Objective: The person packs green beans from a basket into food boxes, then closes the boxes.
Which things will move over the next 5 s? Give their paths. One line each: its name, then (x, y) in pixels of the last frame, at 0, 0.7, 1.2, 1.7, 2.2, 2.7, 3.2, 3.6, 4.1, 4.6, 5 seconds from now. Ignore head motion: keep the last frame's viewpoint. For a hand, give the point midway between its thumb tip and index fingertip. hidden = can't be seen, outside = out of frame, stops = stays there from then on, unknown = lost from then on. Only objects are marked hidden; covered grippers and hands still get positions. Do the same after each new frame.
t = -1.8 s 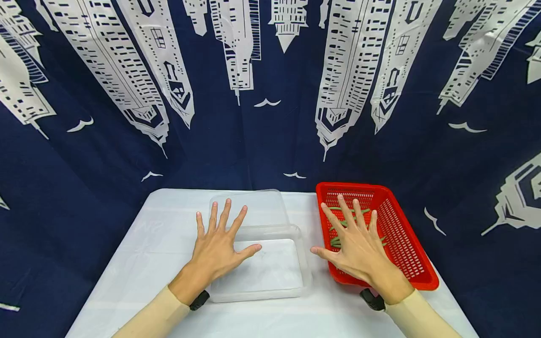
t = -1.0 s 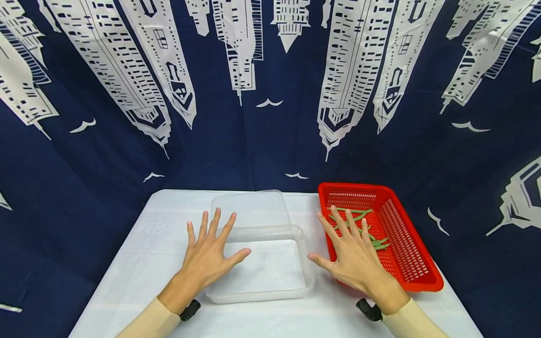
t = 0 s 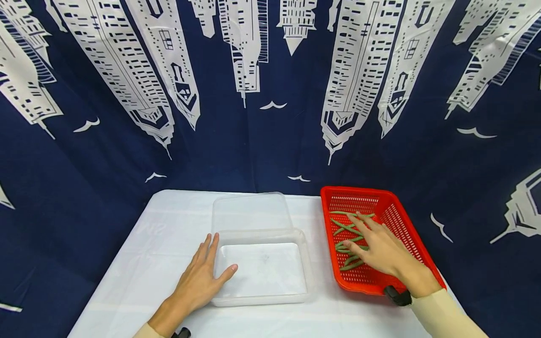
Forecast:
green bean: (347, 228) (347, 228) (347, 228) (347, 229) (349, 226) (354, 217) (348, 215) (333, 215) (313, 221) (285, 227) (278, 235)
right hand: (350, 229) (362, 226) (359, 231) (361, 230) (361, 229) (361, 219) (352, 212) (337, 212) (316, 219) (290, 228) (283, 234)

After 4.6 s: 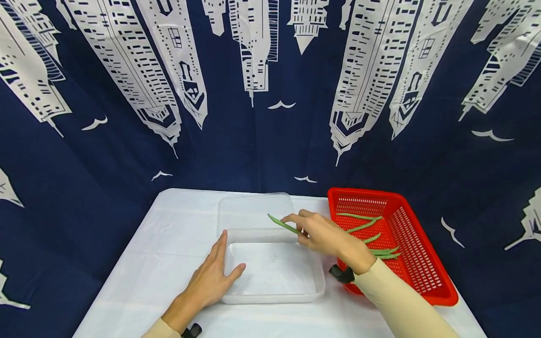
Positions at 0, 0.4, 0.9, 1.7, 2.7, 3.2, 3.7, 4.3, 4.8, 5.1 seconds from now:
green bean: (292, 229) (284, 237) (280, 239) (269, 238) (267, 248) stops
right hand: (297, 230) (290, 236) (285, 239) (275, 237) (313, 216) (348, 214) (360, 228) (363, 233) stops

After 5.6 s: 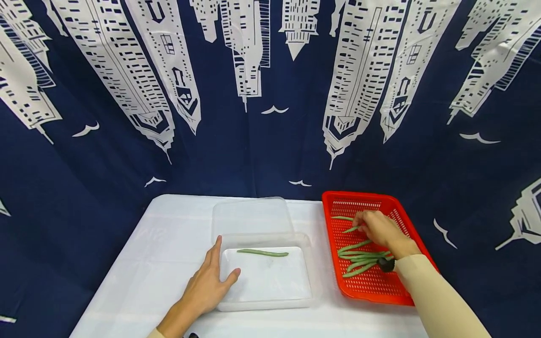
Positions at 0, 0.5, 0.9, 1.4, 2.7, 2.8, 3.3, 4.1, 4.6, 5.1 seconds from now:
green bean: (358, 227) (360, 221) (347, 217) (319, 223) (263, 248) (262, 249) (262, 257) stops
right hand: (364, 228) (362, 218) (348, 217) (323, 226) (269, 249) (268, 250) (267, 250) (304, 238) (344, 226) (356, 242)

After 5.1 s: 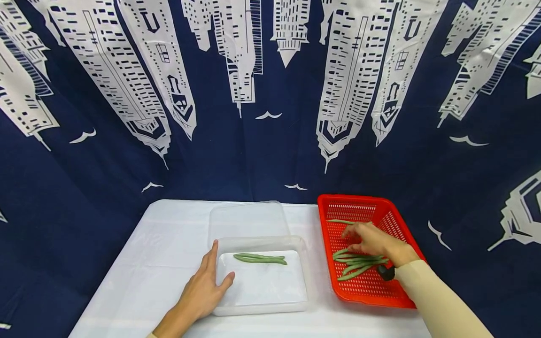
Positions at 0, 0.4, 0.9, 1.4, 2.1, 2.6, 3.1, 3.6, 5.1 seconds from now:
green bean: (344, 251) (349, 248) (345, 247) (348, 244) (349, 237) (342, 232) (322, 239) (292, 244) (256, 259)
right hand: (351, 245) (353, 249) (352, 248) (354, 244) (357, 237) (351, 233) (331, 236) (301, 242) (261, 258)

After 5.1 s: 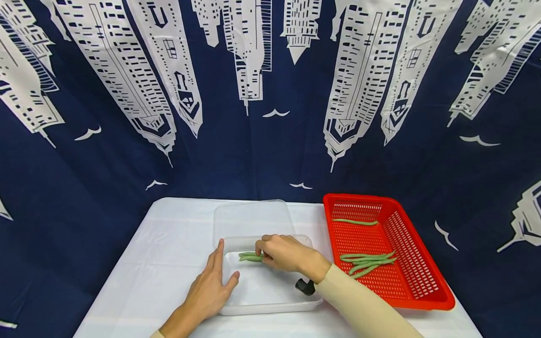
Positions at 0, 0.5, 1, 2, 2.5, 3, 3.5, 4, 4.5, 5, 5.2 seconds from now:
right hand: (268, 258) (265, 260) (263, 258) (283, 246) (312, 239) (341, 235) (361, 253) (368, 264) (367, 260) (371, 257) (373, 250)

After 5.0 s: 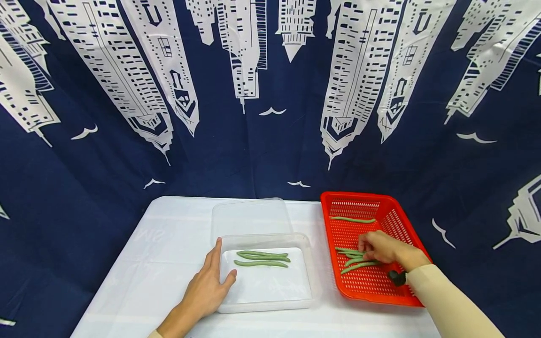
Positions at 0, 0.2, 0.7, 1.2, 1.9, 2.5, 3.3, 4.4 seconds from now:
green bean: (362, 253) (365, 247) (363, 241) (362, 231) (339, 232) (301, 237) (270, 245) (252, 259)
right hand: (368, 255) (370, 248) (368, 242) (368, 233) (343, 232) (313, 240) (282, 246) (265, 259)

